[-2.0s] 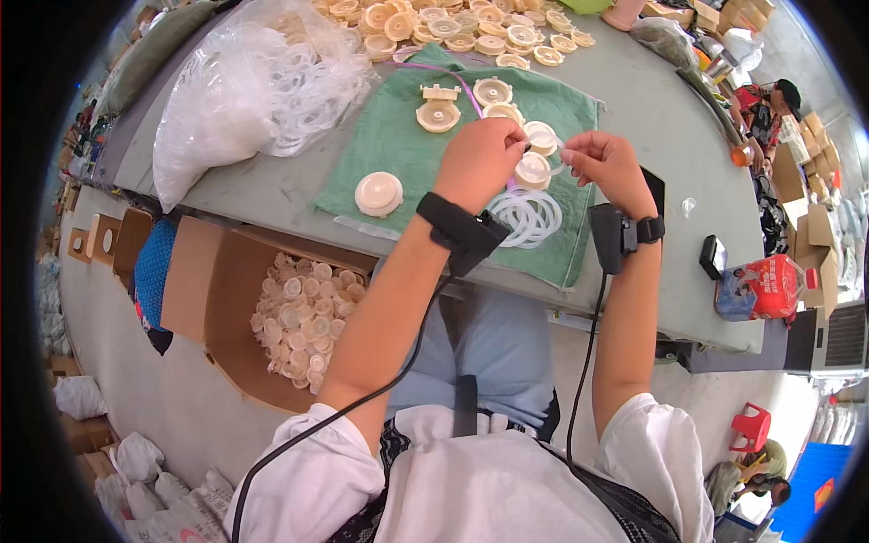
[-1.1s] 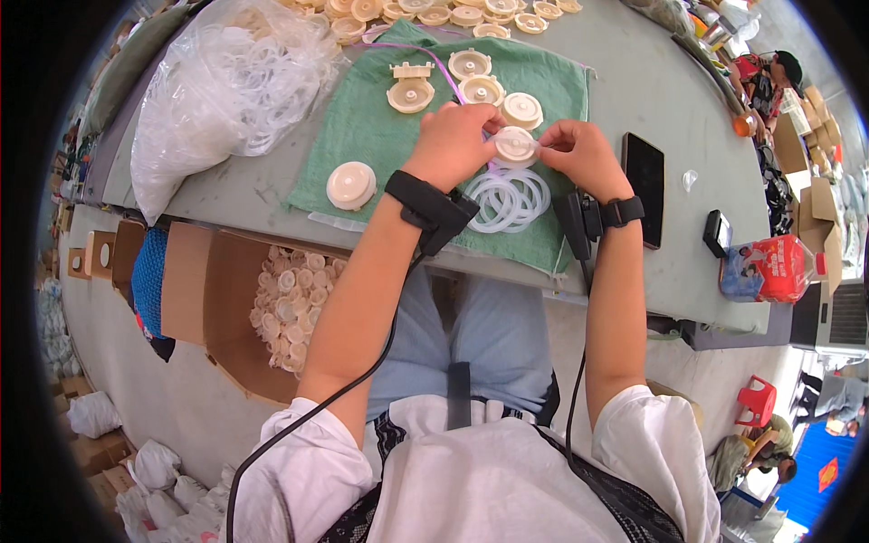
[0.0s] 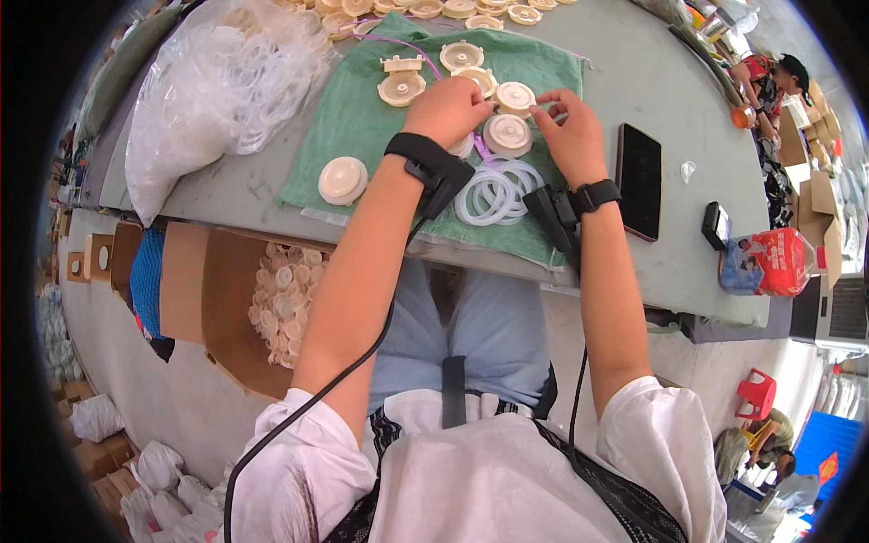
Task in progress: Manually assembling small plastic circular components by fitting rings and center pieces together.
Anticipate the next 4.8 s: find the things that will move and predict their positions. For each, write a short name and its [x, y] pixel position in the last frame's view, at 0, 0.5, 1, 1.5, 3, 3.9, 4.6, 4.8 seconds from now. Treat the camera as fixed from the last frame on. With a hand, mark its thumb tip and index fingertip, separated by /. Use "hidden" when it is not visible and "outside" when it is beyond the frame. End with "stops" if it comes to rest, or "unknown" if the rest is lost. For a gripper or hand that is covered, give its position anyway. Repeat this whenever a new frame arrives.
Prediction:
cream round plastic cap: [513, 98] [517, 96] [425, 187] [421, 192] [417, 186] hidden [434, 186] [434, 187]
translucent silicone ring: hidden hidden hidden [530, 179] [533, 154] [496, 176] [436, 182] [438, 183]
left hand: [491, 109]/[475, 115] [414, 155]/[410, 155] [387, 167]/[386, 158] [419, 175]/[413, 158] [512, 182]/[504, 146] [457, 174]/[467, 161] [413, 189]/[407, 182] [409, 186]/[403, 180]
right hand: [535, 115]/[539, 105] [513, 108]/[529, 77] [442, 203]/[434, 150] [514, 183]/[520, 166] [562, 155]/[561, 149] [532, 178]/[525, 170] [469, 184]/[472, 172] [466, 175]/[467, 167]

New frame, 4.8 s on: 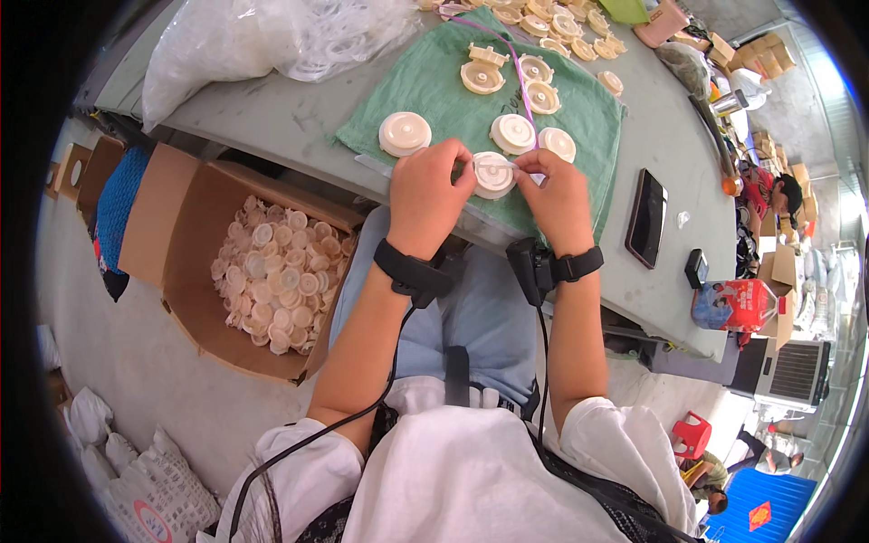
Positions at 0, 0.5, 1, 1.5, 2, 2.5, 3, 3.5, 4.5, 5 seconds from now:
cream round plastic cap: [492, 175] [491, 171] [491, 171] [436, 134] [425, 129] stops
cream hinged plastic cap: [482, 75] [482, 75] [482, 75] [482, 75] [482, 75] [491, 72] [499, 69] [520, 168] [517, 169] [518, 180]
translucent silicone ring: hidden hidden [544, 166] [548, 171] [593, 158] [596, 158] [593, 155] [541, 170] [528, 170] [530, 169]
left hand: [467, 167]/[462, 159] [466, 157]/[464, 149] [496, 180]/[478, 146] [448, 155]/[429, 121] [548, 144]/[544, 110] [515, 86]/[504, 64] [502, 59]/[496, 69] [500, 147]/[520, 151] [504, 164]/[516, 160] [498, 156]/[521, 157]
right hand: [519, 173]/[520, 166] [512, 157]/[518, 153] [542, 170]/[544, 163] [543, 189]/[552, 170] [611, 159]/[600, 152] [617, 166]/[604, 157] [614, 166]/[599, 154] [569, 176]/[555, 167] [547, 182]/[554, 157] [550, 186]/[554, 162]

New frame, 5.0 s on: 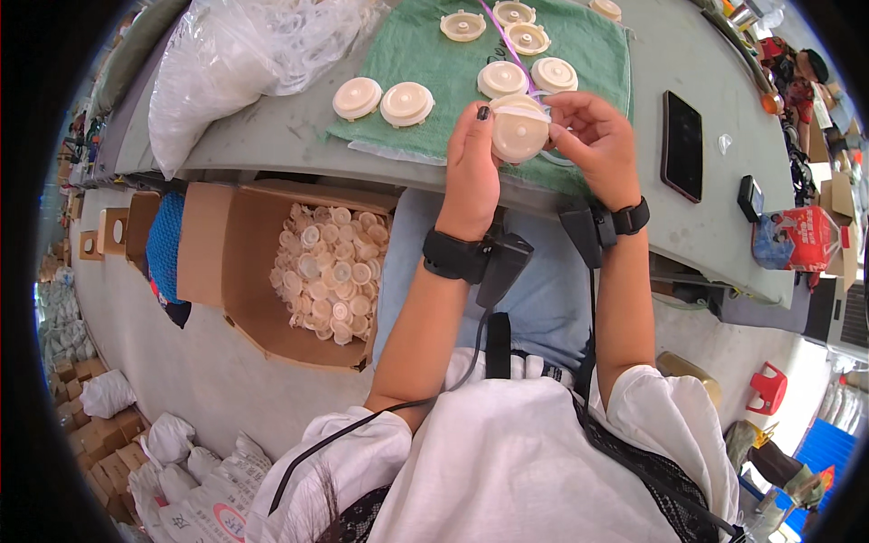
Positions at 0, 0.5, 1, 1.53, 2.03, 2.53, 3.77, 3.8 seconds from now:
cream round plastic cap: [357, 98] [357, 98] [357, 98] [357, 98] [361, 96] [373, 84] [297, 258] [305, 267]
cream round plastic cap: [406, 103] [406, 103] [406, 103] [406, 103] [406, 103] [406, 103] [299, 258] [308, 266]
cream hinged plastic cap: [517, 129] [526, 145] [508, 122] [329, 91] [361, 89] [378, 78] [300, 257] [309, 266]
translucent silicone ring: [523, 114] [528, 133] hidden hidden hidden hidden hidden hidden
left hand: [482, 109]/[512, 104] [499, 114]/[527, 131] [477, 110]/[497, 105] [300, 79]/[308, 71] [375, 96]/[355, 71] [391, 84]/[366, 53] [315, 265]/[289, 247] [320, 273]/[296, 256]
right hand: [550, 127]/[549, 100] [545, 133]/[544, 131] [571, 105]/[566, 101] [589, 93]/[585, 92] [587, 95]/[583, 93] [590, 97]/[586, 97] [546, 86]/[552, 54] [543, 83]/[549, 51]

